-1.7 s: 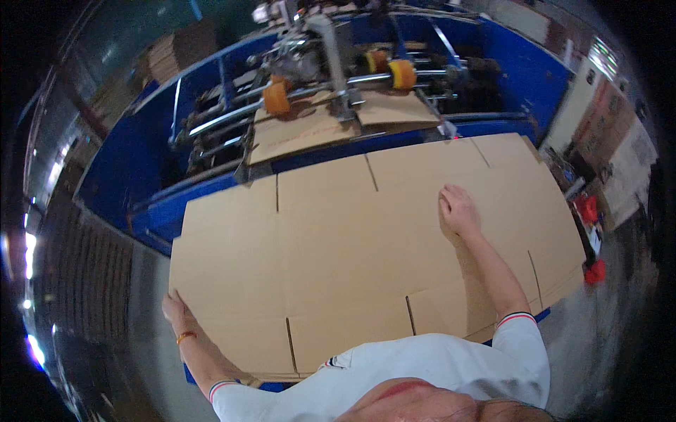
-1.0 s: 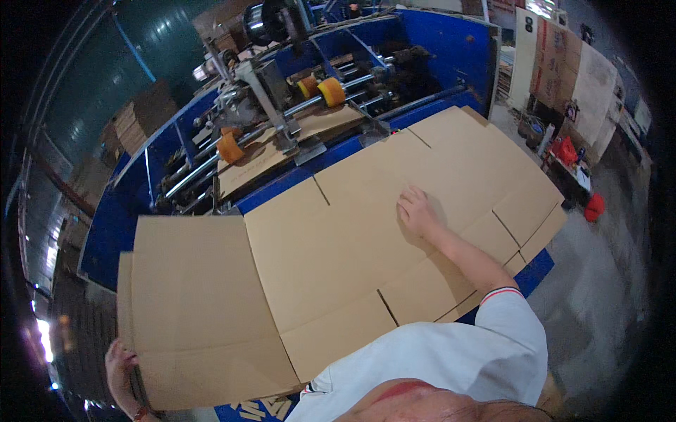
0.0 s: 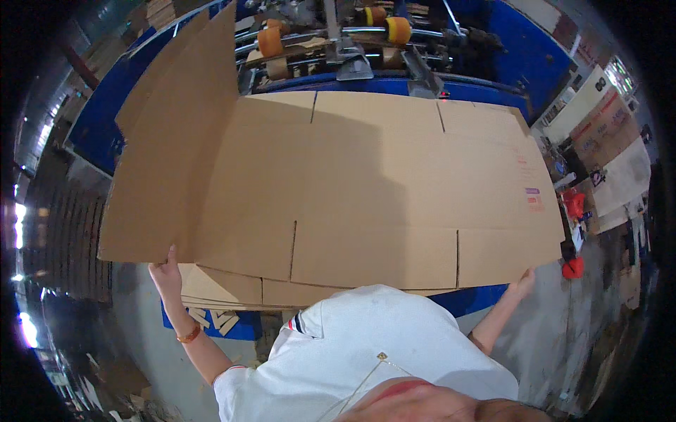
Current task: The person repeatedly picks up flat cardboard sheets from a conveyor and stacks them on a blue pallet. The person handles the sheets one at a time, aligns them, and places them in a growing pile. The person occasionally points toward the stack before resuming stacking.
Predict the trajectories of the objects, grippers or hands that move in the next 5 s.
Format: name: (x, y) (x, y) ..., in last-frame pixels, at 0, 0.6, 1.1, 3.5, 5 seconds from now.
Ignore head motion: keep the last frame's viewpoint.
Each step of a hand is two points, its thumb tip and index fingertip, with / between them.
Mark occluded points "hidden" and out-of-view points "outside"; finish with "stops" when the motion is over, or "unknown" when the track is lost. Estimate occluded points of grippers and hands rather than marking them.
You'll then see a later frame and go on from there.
printed brown cardboard box blank: (327, 190) (344, 168) (344, 162) hidden hidden
printed brown cardboard box blank: (241, 288) (241, 288) (241, 288) (267, 204) (352, 178)
left hand: (172, 246)/(167, 243) (232, 247)/(224, 222) (286, 247)/(302, 223) (106, 276)/(108, 240) (293, 257)/(312, 235)
right hand: (532, 268)/(528, 262) (478, 211)/(490, 192) (392, 248)/(400, 213) (418, 198)/(409, 185) (440, 234)/(435, 213)

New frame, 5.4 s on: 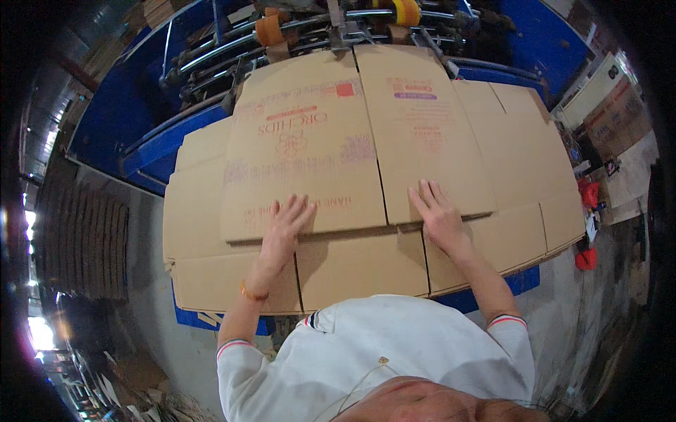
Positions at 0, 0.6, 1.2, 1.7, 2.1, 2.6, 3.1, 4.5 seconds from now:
printed brown cardboard box blank: (356, 146) (331, 73) (331, 73) hidden hidden hidden hidden hidden
left hand: (292, 226)/(313, 202) (235, 172)/(217, 160) (184, 211)/(174, 217) (215, 225)/(196, 224) (249, 265)/(239, 259) (243, 272)/(237, 267) (240, 275)/(236, 272) (390, 384)/(389, 383)
right hand: (430, 210)/(414, 187) (427, 114)/(429, 97) (423, 110)/(422, 106) (400, 111)/(399, 107) (322, 161)/(320, 155) (313, 174)/(312, 167) (313, 172)/(311, 163) (263, 250)/(248, 248)

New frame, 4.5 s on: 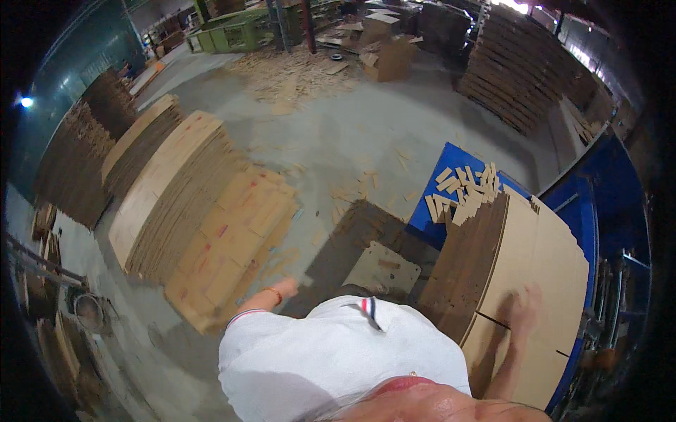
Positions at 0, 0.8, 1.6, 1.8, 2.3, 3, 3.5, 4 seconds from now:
left hand: (296, 290)/(294, 289) (313, 303)/(313, 302) (326, 301)/(325, 301) (308, 280)/(302, 270) (134, 130)/(117, 110) outside (207, 260)/(245, 263) (339, 202)/(357, 184)
right hand: (516, 300)/(524, 290) (439, 255)/(441, 245) (445, 254)/(447, 245) (444, 254)/(445, 244) (447, 257)/(448, 247) (457, 258)/(460, 250) (466, 259)/(470, 255) (461, 261)/(466, 259)

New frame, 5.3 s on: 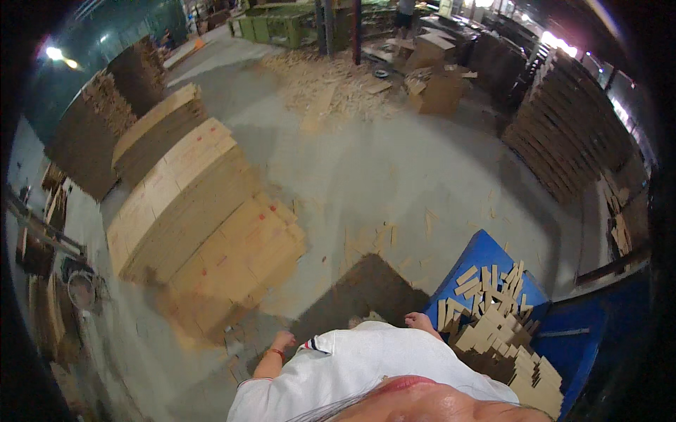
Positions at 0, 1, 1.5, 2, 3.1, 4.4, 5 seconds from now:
left hand: (293, 342)/(292, 338) (181, 372)/(187, 355) (208, 409)/(208, 394) (211, 334)/(212, 330) (234, 291)/(236, 289) (216, 328)/(220, 326) (216, 375)/(221, 374)
right hand: (404, 321)/(406, 318) (356, 269)/(356, 270) (233, 270)/(235, 268) (247, 322)/(249, 318) (288, 340)/(290, 339) (230, 391)/(232, 391) (184, 405)/(185, 403)

